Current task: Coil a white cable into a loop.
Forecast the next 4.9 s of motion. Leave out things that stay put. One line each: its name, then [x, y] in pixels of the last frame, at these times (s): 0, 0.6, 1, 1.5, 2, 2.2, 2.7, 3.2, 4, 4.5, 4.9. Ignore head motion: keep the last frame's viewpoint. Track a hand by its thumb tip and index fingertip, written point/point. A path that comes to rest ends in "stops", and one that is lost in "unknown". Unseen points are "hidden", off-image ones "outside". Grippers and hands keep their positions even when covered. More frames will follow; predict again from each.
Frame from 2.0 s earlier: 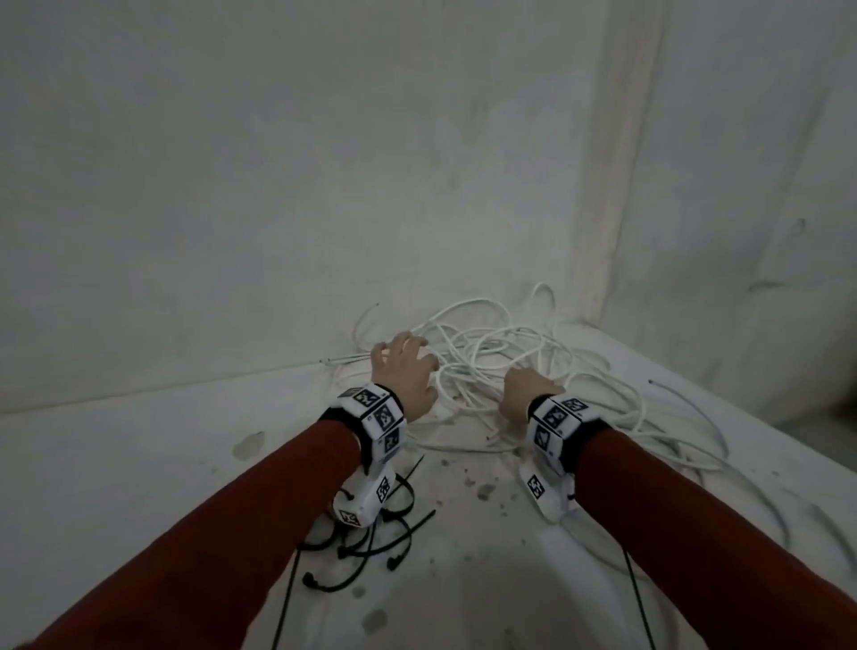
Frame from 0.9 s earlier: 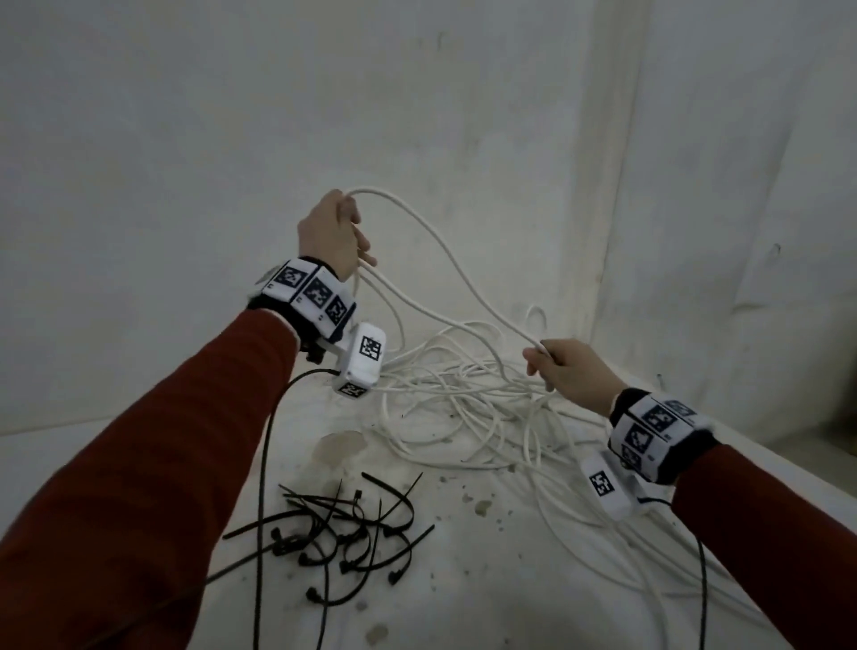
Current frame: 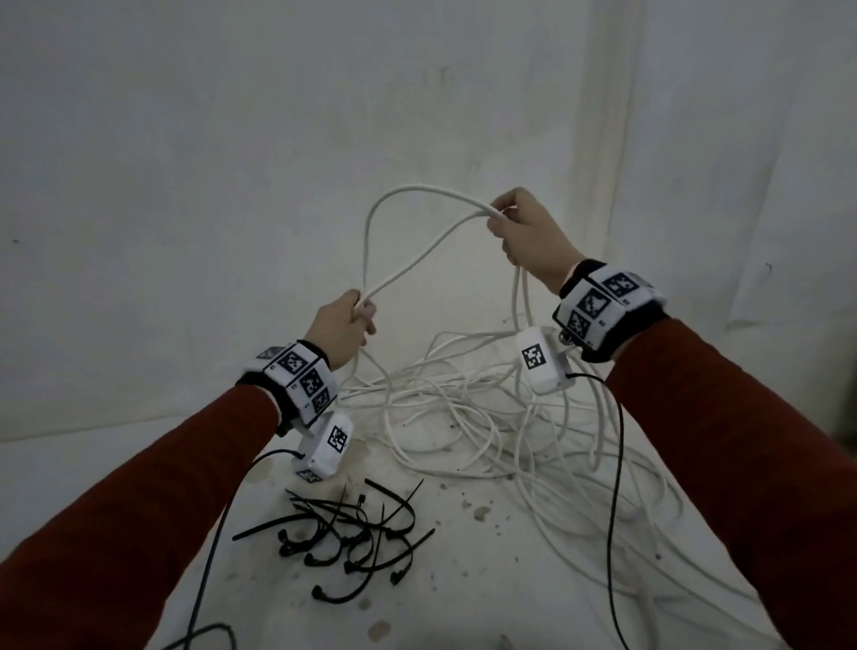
white cable: [422, 189] [465, 277] [445, 259] [404, 220] [411, 180] [395, 170] [322, 168] [333, 127] [153, 131] [148, 290] [190, 301]
left hand: [368, 305]/[370, 311] [434, 270]/[436, 278] [394, 220]/[397, 242] [334, 175]/[352, 204] [332, 131]/[357, 154] [306, 116]/[330, 141] [216, 142]/[239, 163] [217, 278]/[225, 298] outside [46, 380]/[6, 295] [204, 308]/[166, 232]
right hand: [490, 219]/[490, 219] [464, 322]/[466, 298] [543, 367]/[535, 354] [585, 405]/[594, 389] [466, 320]/[473, 315] [458, 325]/[472, 289] [451, 333]/[446, 343] [476, 123]/[465, 152] [372, 181]/[349, 155] [293, 232]/[297, 227] [191, 300]/[157, 233]

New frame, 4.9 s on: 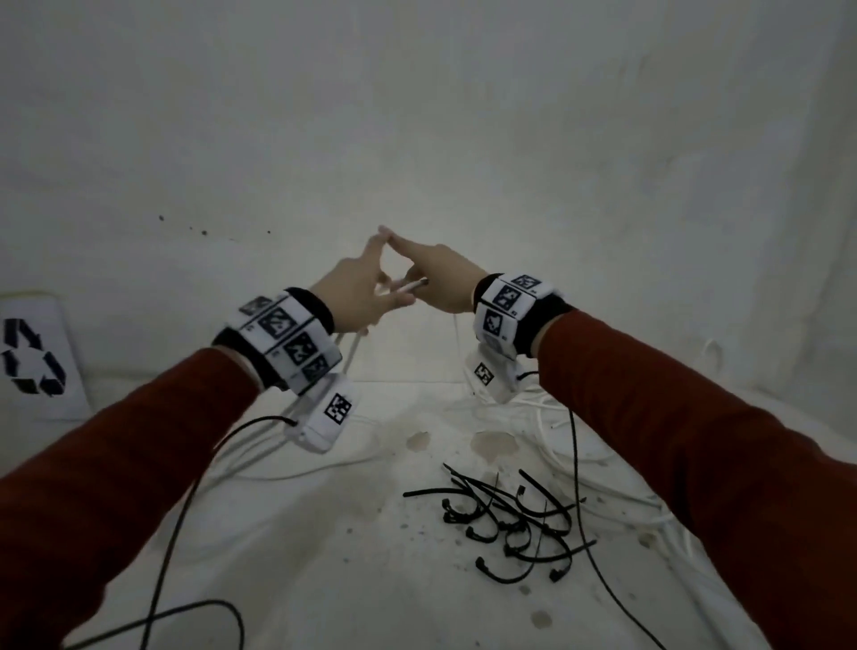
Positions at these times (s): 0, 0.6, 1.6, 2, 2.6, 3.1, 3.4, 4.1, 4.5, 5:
white cable: [402, 287] [406, 283] [309, 280] [320, 350] [421, 311] [500, 338] [497, 374] [418, 293] [417, 304] [407, 365]
left hand: [417, 293]/[392, 228] [396, 272]/[397, 294] [338, 211]/[345, 235] [381, 244]/[385, 264] [375, 324]/[380, 347] [440, 352]/[426, 369] [443, 379]/[440, 388] [376, 282]/[372, 308] [365, 366]/[355, 389] [363, 429]/[366, 412]
right hand: [401, 286]/[382, 229] [483, 297]/[474, 264] [435, 285]/[433, 245] [401, 243]/[395, 247] [617, 236]/[612, 253] [677, 193]/[661, 185] [543, 247]/[537, 255] [464, 296]/[458, 343] [574, 209]/[553, 220] [592, 218]/[570, 211]

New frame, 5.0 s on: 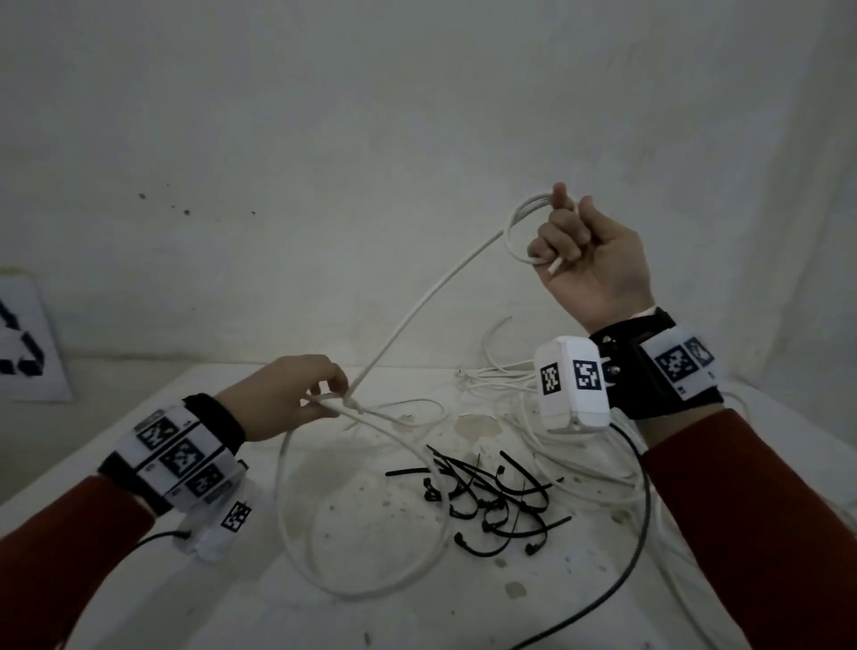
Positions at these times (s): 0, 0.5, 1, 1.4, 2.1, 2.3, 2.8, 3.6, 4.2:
white cable: [388, 343] [386, 347] [417, 327] [432, 243] [454, 200] [455, 187] [492, 169] [539, 156] [482, 218]
left hand: [345, 407]/[348, 390] [209, 319]/[214, 354] [259, 398]/[198, 333] [429, 298]/[422, 299] [370, 230]/[374, 261] [360, 218]/[367, 248] [391, 261]/[402, 284] [501, 200]/[492, 212] [417, 211]/[414, 225]
right hand: [573, 200]/[551, 192] [586, 234]/[565, 228] [574, 178]/[534, 171] [536, 171]/[479, 166] [549, 228]/[515, 223] [555, 206]/[517, 214] [643, 133]/[626, 100] [527, 154]/[528, 163] [527, 196]/[567, 249]

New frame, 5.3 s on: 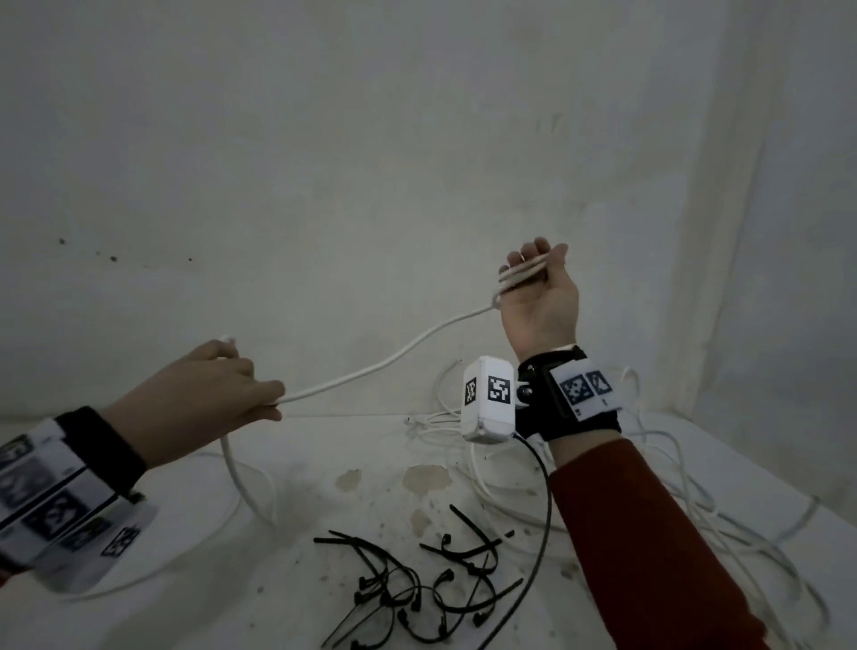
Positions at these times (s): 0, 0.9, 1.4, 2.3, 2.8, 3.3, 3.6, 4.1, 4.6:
white cable: [462, 318] [332, 346] [293, 337] [313, 396] [324, 394] [453, 317] [521, 314] [518, 317] [391, 391]
left hand: [282, 400]/[257, 402] [232, 292]/[198, 293] [234, 383]/[235, 341] [314, 333]/[299, 375] [330, 324]/[324, 363] [266, 408]/[266, 435] [210, 427]/[211, 452] [279, 504]/[280, 515] [195, 337]/[192, 373]
right hand: [556, 248]/[537, 248] [365, 320]/[403, 390] [359, 282]/[373, 355] [356, 344]/[329, 383] [364, 323]/[371, 369] [517, 283]/[512, 312] [595, 295]/[592, 311] [535, 277]/[523, 284] [393, 378]/[402, 416]

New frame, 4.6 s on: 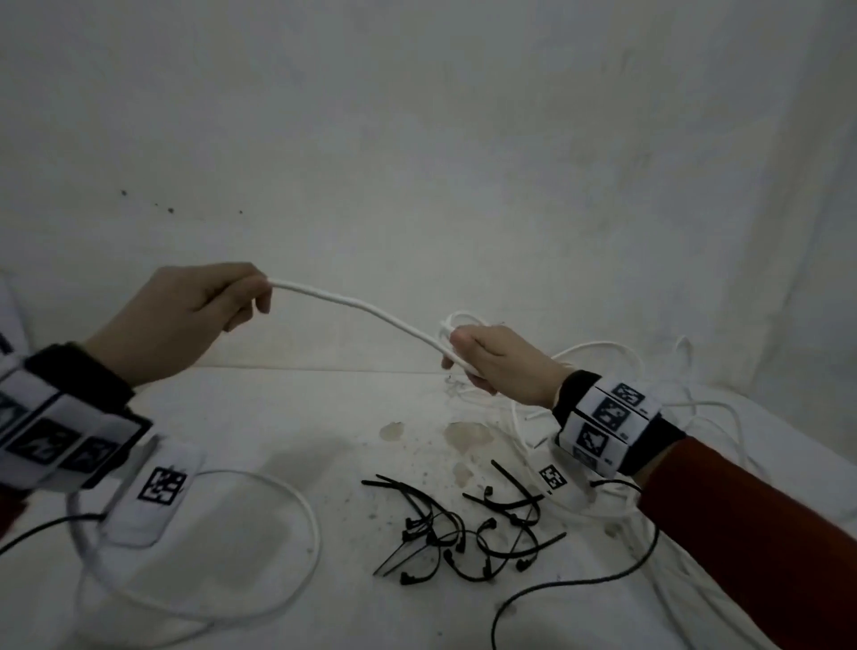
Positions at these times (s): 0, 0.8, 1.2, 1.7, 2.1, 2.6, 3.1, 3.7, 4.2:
white cable: [449, 342] [534, 228] [500, 238] [389, 357] [464, 310] [558, 246] [410, 335] [515, 280] [522, 268]
left hand: [264, 277]/[261, 313] [349, 357]/[358, 370] [361, 407]/[366, 397] [332, 308]/[327, 308] [326, 302]/[355, 261] [285, 415]/[356, 374] [311, 312]/[352, 304] [323, 324]/[378, 275] [361, 378]/[405, 357]
right hand: [449, 330]/[455, 369] [595, 204]/[581, 209] [497, 203]/[484, 213] [404, 315]/[378, 388] [522, 245]/[498, 290] [599, 194]/[588, 195] [397, 325]/[391, 351] [600, 212]/[543, 254] [511, 238]/[495, 253]

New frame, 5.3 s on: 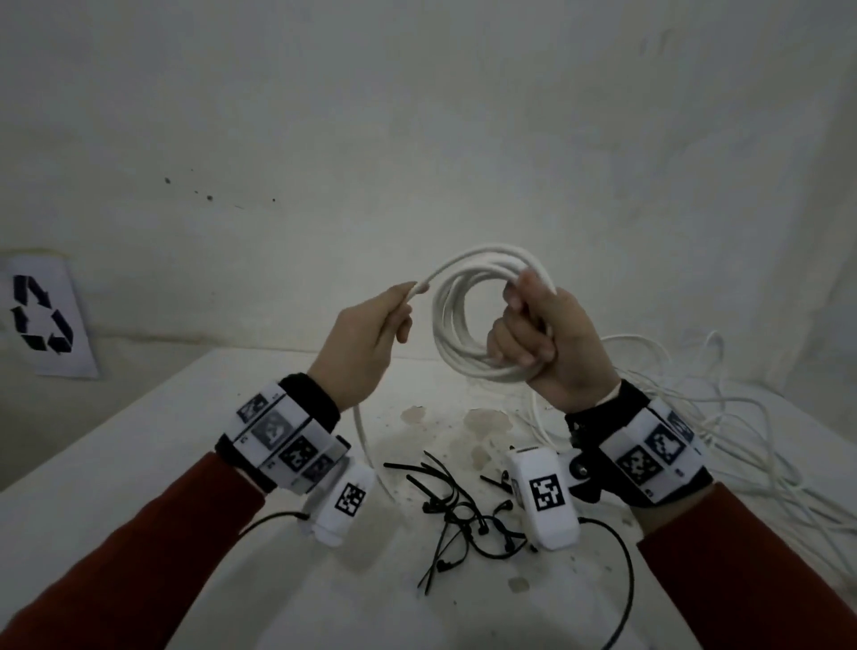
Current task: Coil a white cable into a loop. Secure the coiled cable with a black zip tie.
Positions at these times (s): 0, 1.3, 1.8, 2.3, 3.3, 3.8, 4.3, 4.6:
white cable: [485, 315] [417, 412] [437, 443] [430, 464] [381, 411] [413, 388] [423, 372] [422, 374]
black zip tie: hidden hidden hidden hidden [454, 424] [473, 408] [480, 406] [469, 412]
left hand: [401, 301]/[424, 283] [421, 344]/[418, 343] [448, 402]/[425, 405] [424, 400]/[421, 442] [361, 363]/[366, 395] [398, 344]/[401, 371] [404, 333]/[408, 360] [403, 335]/[407, 362]
right hand: [527, 267]/[514, 305] [471, 309]/[400, 410] [483, 341]/[470, 378] [450, 361]/[446, 396] [446, 429]/[442, 428] [466, 410]/[460, 406] [477, 410]/[464, 405] [467, 402]/[459, 398]

